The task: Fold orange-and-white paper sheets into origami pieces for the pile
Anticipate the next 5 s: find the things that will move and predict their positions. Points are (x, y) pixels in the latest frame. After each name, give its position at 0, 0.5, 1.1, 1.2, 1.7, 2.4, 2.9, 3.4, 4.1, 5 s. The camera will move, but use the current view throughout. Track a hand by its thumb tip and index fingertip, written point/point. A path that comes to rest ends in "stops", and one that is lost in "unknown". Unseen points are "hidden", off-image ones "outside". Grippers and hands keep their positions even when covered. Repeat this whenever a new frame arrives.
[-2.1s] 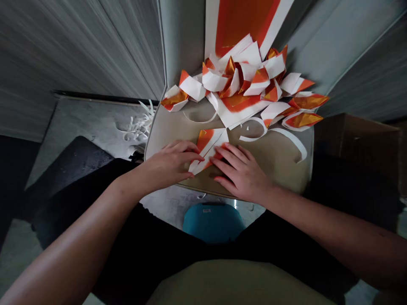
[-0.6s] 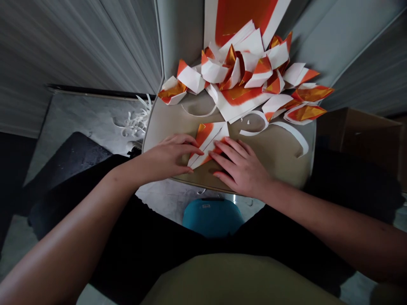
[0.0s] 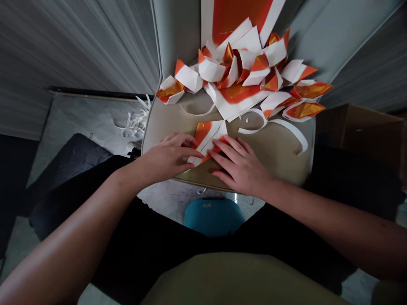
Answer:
left hand: (193, 164)/(202, 158) (194, 165)/(203, 157) (194, 165)/(204, 157) (194, 165)/(204, 157) (194, 165)/(203, 157) (194, 165)/(204, 157) (195, 165)/(203, 157) (195, 164)/(203, 155) (206, 167)/(210, 157) (196, 170)/(208, 159)
right hand: (214, 172)/(209, 152) (216, 175)/(208, 152) (219, 170)/(211, 146) (219, 170)/(212, 145) (218, 170)/(215, 144) (250, 144)/(242, 133) (241, 155)/(239, 155) (245, 147)/(243, 149) (258, 130)/(252, 119) (222, 167)/(214, 157)

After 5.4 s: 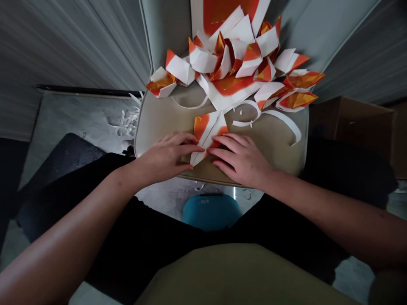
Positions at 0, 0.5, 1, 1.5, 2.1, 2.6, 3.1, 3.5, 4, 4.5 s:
orange-and-white paper being folded: (208, 135) (208, 142) (205, 144) (206, 143) (200, 144) (201, 145) (202, 145) (199, 147) stops
left hand: (191, 164)/(203, 151) (198, 150)/(202, 129) (196, 149)/(199, 127) (196, 148)/(196, 124) (185, 138)/(191, 135) (191, 141)/(193, 130) (193, 141)/(196, 129) (195, 144)/(196, 131) (190, 138)/(190, 115) (182, 138)/(199, 128)
right hand: (216, 160)/(208, 151) (215, 165)/(209, 158) (214, 167)/(208, 160) (214, 167)/(208, 159) (214, 167)/(207, 160) (215, 167)/(208, 159) (216, 161)/(209, 158) (209, 147)/(201, 142) (207, 150)/(202, 143) (209, 151)/(203, 146)

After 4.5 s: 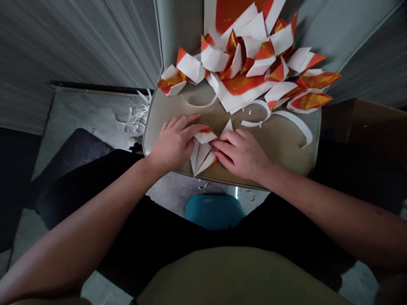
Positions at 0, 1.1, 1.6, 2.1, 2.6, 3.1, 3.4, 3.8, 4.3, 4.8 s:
left hand: (190, 137)/(207, 128) (196, 139)/(201, 133) (199, 142)/(204, 128) (200, 142)/(204, 128) (200, 144)/(204, 127) (200, 143)/(204, 128) (198, 144)/(202, 126) (186, 144)/(189, 131) (202, 147)/(199, 124) (204, 150)/(200, 125)
right hand: (216, 151)/(210, 146) (217, 151)/(207, 146) (217, 151)/(207, 146) (217, 151)/(208, 147) (214, 144)/(207, 138) (211, 142)/(209, 136) (214, 143)/(212, 141) (213, 144)/(212, 142) (214, 146)/(213, 142) (206, 145)/(205, 127)

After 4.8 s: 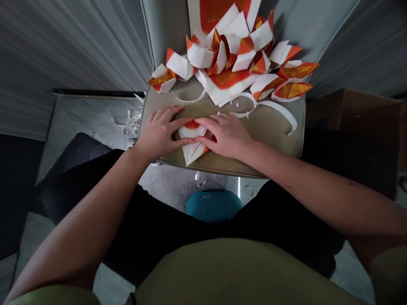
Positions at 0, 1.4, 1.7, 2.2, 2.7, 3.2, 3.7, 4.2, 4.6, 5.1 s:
orange-and-white paper being folded: (193, 141) (197, 147) (197, 146) (195, 145) (196, 145) (203, 144) (207, 145) (212, 143) (214, 144) (216, 141)
left hand: (196, 142)/(191, 120) (193, 138)/(191, 138) (191, 143)/(193, 142) (180, 151)/(187, 146) (189, 135)/(194, 121) (192, 142)/(192, 130) (197, 146)/(202, 139) (197, 146)/(200, 139) (199, 146)/(198, 143) (205, 136)/(209, 127)
right hand: (197, 138)/(196, 121) (201, 134)/(197, 135) (201, 137)/(198, 136) (200, 143)/(202, 143) (200, 143)/(203, 142) (212, 144)/(208, 136) (216, 141)/(216, 137) (220, 137)/(227, 137) (215, 145)/(225, 135) (219, 139)/(217, 130)

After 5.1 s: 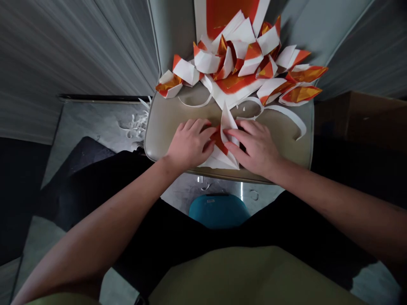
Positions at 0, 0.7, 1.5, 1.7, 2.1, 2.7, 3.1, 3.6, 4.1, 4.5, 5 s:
orange-and-white paper being folded: (222, 146) (231, 160) (231, 160) (230, 158) (229, 162) stops
left hand: (211, 140)/(215, 131) (226, 149)/(232, 131) (223, 145)/(235, 131) (221, 135)/(232, 131) (226, 139)/(232, 133) (225, 142)/(233, 137) (229, 148)/(232, 139) (229, 145)/(233, 141) (228, 147)/(233, 138) stops
right hand: (226, 144)/(223, 135) (235, 144)/(232, 139) (237, 144)/(229, 138) (233, 149)/(230, 139) (233, 152)/(231, 142) (245, 148)/(242, 150) (243, 149)/(239, 141) (239, 151)/(235, 147) (238, 153)/(233, 142) (240, 150)/(232, 140) (252, 144)/(241, 143)

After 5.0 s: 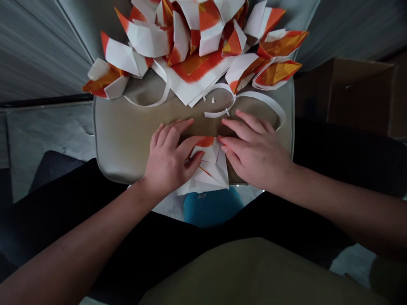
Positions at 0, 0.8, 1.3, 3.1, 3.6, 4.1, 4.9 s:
orange-and-white paper being folded: (208, 168) (204, 169) (202, 169) (199, 169) (199, 168) (202, 168) (203, 166)
left hand: (201, 152)/(203, 139) (195, 147)/(204, 140) (194, 144)/(197, 141) unknown
right hand: (226, 145)/(215, 143) (210, 150)/(207, 144) (210, 151)/(207, 144) (212, 151)/(205, 146) (212, 151)/(207, 147) (212, 153)/(207, 145) (213, 156)/(203, 153)

